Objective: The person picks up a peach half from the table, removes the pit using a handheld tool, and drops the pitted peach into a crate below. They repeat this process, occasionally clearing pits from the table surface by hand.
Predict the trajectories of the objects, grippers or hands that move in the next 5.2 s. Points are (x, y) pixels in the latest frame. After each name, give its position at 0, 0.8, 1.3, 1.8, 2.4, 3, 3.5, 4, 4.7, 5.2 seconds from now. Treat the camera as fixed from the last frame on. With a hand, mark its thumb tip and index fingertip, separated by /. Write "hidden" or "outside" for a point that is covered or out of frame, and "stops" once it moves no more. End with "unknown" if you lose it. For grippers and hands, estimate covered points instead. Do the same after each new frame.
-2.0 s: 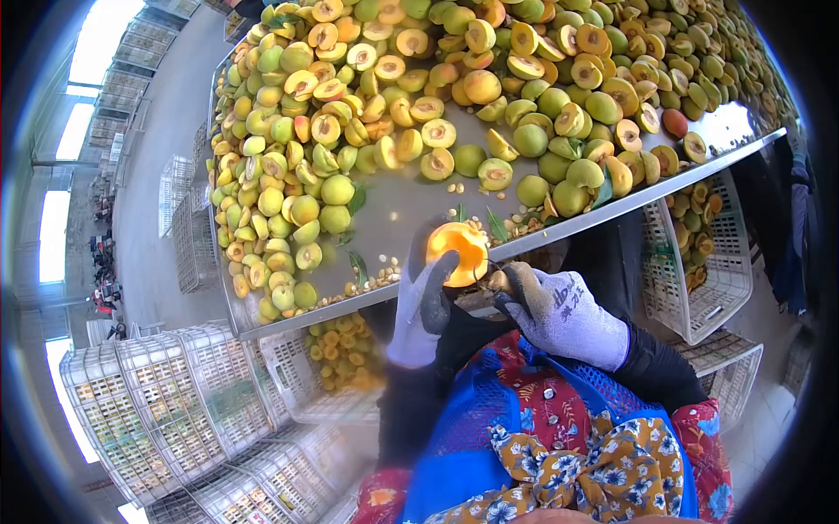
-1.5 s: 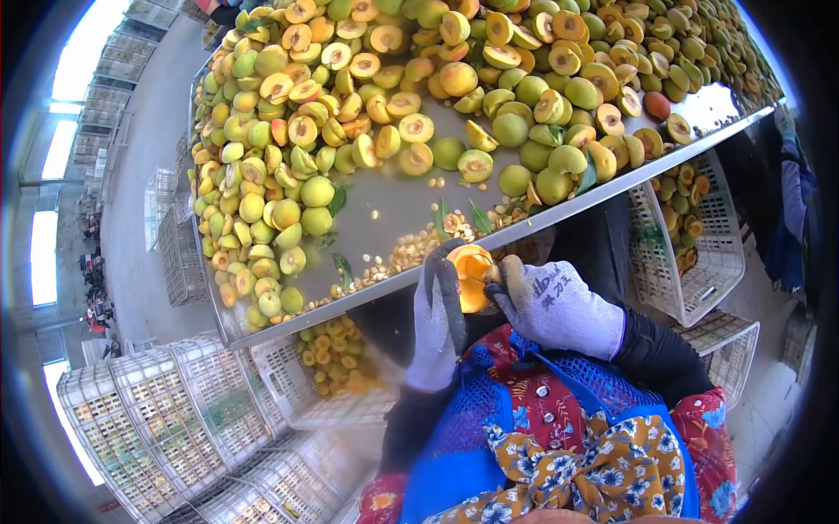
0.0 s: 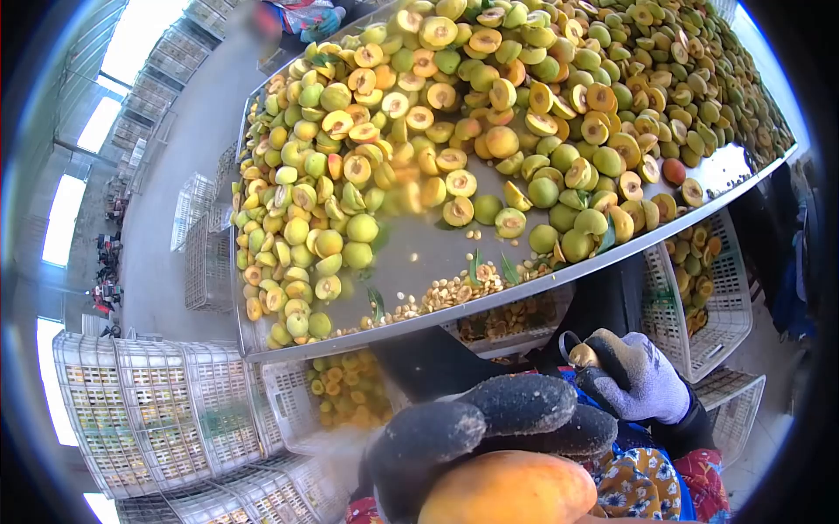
pitting tool with wooden handle: (579, 354) (658, 153) (596, 78) (524, 142) (507, 294) (512, 319) (541, 341) (533, 327) (521, 323) (513, 336)
large orange peach half: (509, 491) (323, 380) hidden hidden hidden hidden hidden hidden hidden hidden
yellow peach half: hidden hidden hidden hidden (473, 282) (498, 306) (509, 317) hidden hidden hidden
yellow peach half: hidden hidden hidden hidden hidden hidden hidden (405, 294) (487, 313) (489, 326)
left hand: (412, 514)/(502, 404) (307, 362)/(282, 356) (397, 136)/(376, 127) (454, 220)/(454, 205) (447, 269)/(469, 258) (475, 294)/(487, 287) (489, 310)/(487, 298) (417, 306)/(391, 296) (491, 324)/(465, 285) (503, 323)/(481, 297)
right hand: (586, 383)/(588, 344) (651, 170)/(651, 166) (586, 84)/(585, 81) (533, 165)/(524, 140) (517, 318)/(525, 289) (514, 341)/(529, 326) (543, 319)/(542, 354) (538, 330)/(541, 355) (526, 344)/(535, 334) (515, 356)/(532, 341)

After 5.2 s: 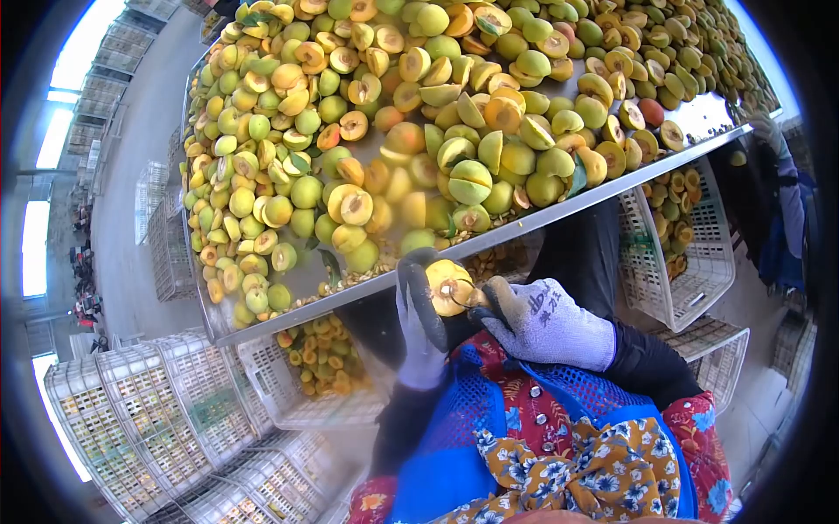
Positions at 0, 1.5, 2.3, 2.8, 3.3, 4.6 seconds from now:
pitting tool with wooden handle: (477, 297) (503, 274) (492, 321) (515, 299) (533, 335) (518, 323)
yellow-green peach half: (349, 237) (349, 237) (334, 238) (435, 289) (521, 328) (336, 342)
left hand: (465, 283)/(437, 254) (360, 236)/(337, 210) (343, 235)/(322, 227) (388, 280)/(425, 266) (487, 301)/(512, 296) (349, 337)/(323, 329)
right hand: (481, 320)/(499, 302) (500, 283)/(498, 288) (497, 330)/(503, 321) (519, 322)/(525, 298) (538, 361)/(550, 336) (524, 313)/(501, 327)

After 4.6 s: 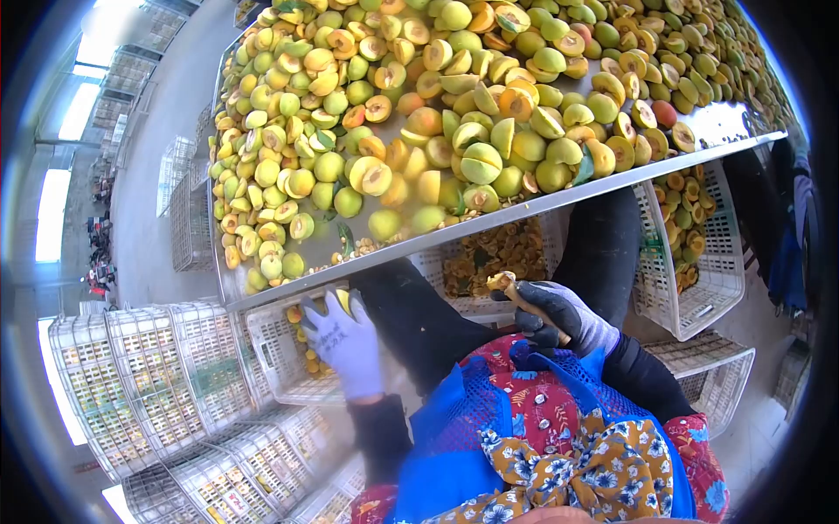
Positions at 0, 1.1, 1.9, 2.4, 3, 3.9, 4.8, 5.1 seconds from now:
pitting tool with wooden handle: (516, 296) (507, 276) (529, 297) (515, 276) (527, 275) stops
green peach half: (384, 225) (486, 269) (513, 268) (342, 297) hidden hidden hidden hidden
yellow-orange peach half: (393, 191) (393, 191) (393, 191) (393, 191) (395, 224) (503, 270) (519, 266) (513, 272)
left hand: (354, 300)/(331, 291) (462, 245)/(489, 240) (495, 246)/(520, 252) (355, 289)/(328, 282) (381, 205)/(387, 209) (472, 245)/(503, 253) (499, 241)/(517, 249) (498, 244)/(514, 258)
right hand: (523, 286)/(500, 300) (510, 301)/(524, 281) (527, 283)/(520, 314) (522, 286)/(508, 286) (533, 269)/(516, 265) (519, 304)/(535, 282) (521, 307)/(516, 298) (525, 287)/(532, 317)

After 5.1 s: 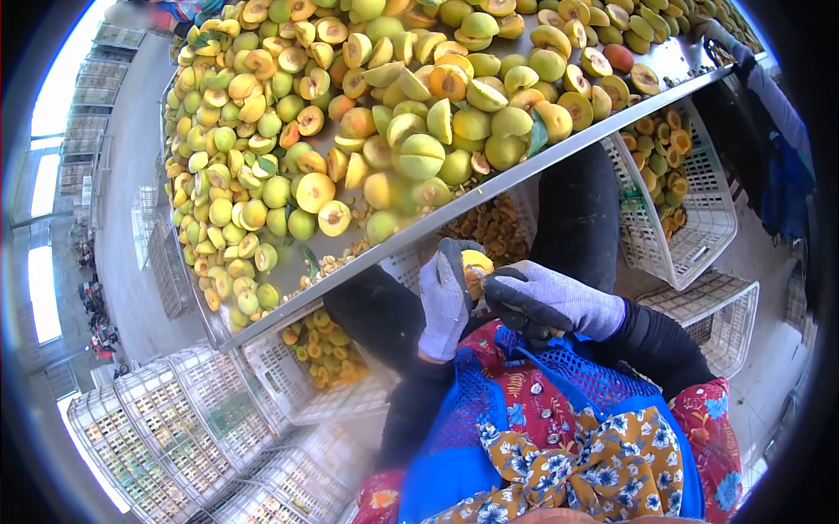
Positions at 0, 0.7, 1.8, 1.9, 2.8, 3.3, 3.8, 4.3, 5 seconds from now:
pitting tool with wooden handle: (485, 278) (504, 294) (505, 302) (499, 301) (500, 267) (504, 271) (504, 269) (495, 248) (485, 281)
yellow-orange peach half: (475, 269) (490, 290) (488, 277) (481, 282) (315, 322) hidden hidden hidden hidden
yellow-green peach half: (334, 217) (334, 217) (334, 217) (334, 217) (334, 217) (340, 215) (452, 276) (444, 269) (468, 275)
left hand: (451, 243)/(474, 252) (488, 282)/(493, 257) (467, 263)/(490, 259) (462, 275)/(482, 261) (315, 319)/(306, 321) (357, 211)/(326, 195) (462, 277)/(457, 249) (448, 254)/(445, 246) (454, 255)/(466, 250)
right hand: (488, 285)/(503, 314) (497, 303)/(508, 308) (497, 285)/(496, 314) (497, 280)/(491, 306) (497, 245)/(476, 269) (501, 253)/(473, 260) (504, 246)/(491, 284) (497, 253)/(502, 283) (487, 307)/(505, 284)

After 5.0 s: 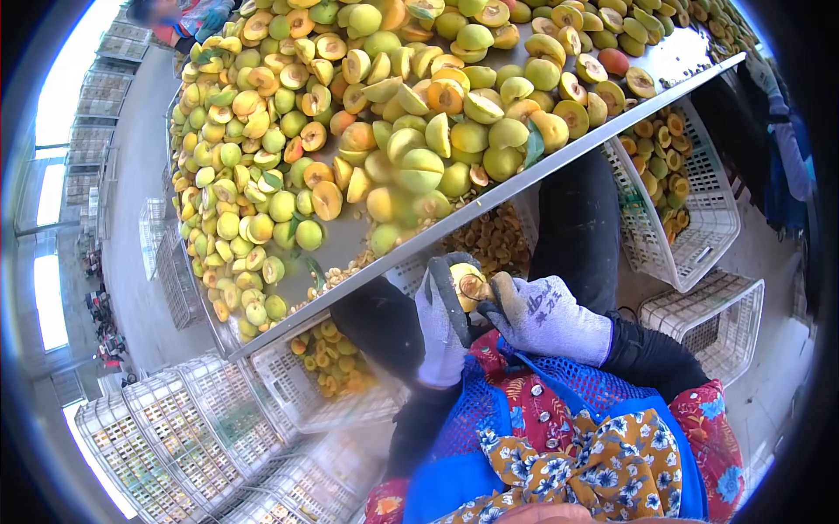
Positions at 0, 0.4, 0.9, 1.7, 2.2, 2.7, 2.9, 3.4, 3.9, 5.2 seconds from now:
pitting tool with wooden handle: (484, 291) (489, 289) (514, 297) (526, 302) (506, 301) (502, 291) (505, 285) (508, 297) (496, 292) (493, 311)
yellow-green peach half: (465, 286) (470, 271) (488, 267) (505, 274) (495, 289) hidden hidden hidden hidden hidden
green peach half: (385, 238) (385, 238) (385, 238) (385, 238) (385, 238) (385, 238) (386, 233) (447, 266) (457, 287) (476, 297)
left hand: (453, 266)/(465, 261) (441, 261)/(462, 255) (467, 251)/(483, 251) (486, 245)/(510, 262) (486, 276)/(488, 250) (332, 299)/(306, 293) (388, 227)/(372, 223) (463, 276)/(452, 244) (480, 286)/(459, 264) (454, 294)/(471, 283)
right hand: (486, 316)/(504, 293) (485, 303)/(487, 309) (507, 280)/(520, 315) (514, 282)/(525, 310) (504, 317)/(519, 318) (499, 270)/(499, 301) (497, 271)/(498, 298) (509, 272)/(494, 306) (497, 292)/(499, 325) (495, 327)/(497, 326)

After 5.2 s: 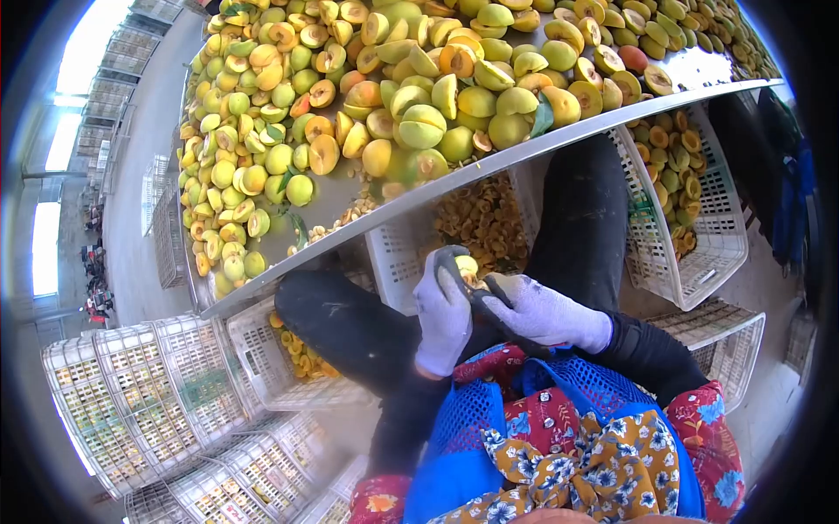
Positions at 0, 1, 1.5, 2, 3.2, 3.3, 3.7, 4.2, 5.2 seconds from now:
pitting tool with wooden handle: (481, 284) (486, 298) (470, 327) (472, 301) (488, 322) (495, 286) (469, 262) (490, 258) (459, 284)
green peach half: (464, 270) (465, 293) (454, 311) (457, 283) (437, 273) (364, 286) hidden hidden hidden
yellow-green peach half: (277, 189) (277, 189) (277, 189) (277, 189) (277, 189) (277, 189) (271, 172) (272, 292) hidden
green peach half: (300, 190) (300, 190) (300, 190) (300, 190) (300, 190) (300, 190) (300, 190) (300, 190) (433, 276)
left hand: (439, 258)/(460, 251) (448, 281)/(472, 268) (420, 304)/(452, 289) (432, 275)/(457, 266) (412, 254)/(443, 249) (343, 273)/(353, 264) (303, 169)/(276, 153) (267, 281)/(238, 260) (396, 253)/(437, 244)
right hand: (481, 301)/(483, 304) (488, 324)/(505, 311) (469, 351)/(485, 331) (470, 320)/(479, 320) (490, 285)/(474, 323) (501, 266)/(482, 303) (471, 277)/(464, 263) (488, 273)/(494, 235) (465, 309)/(481, 294)

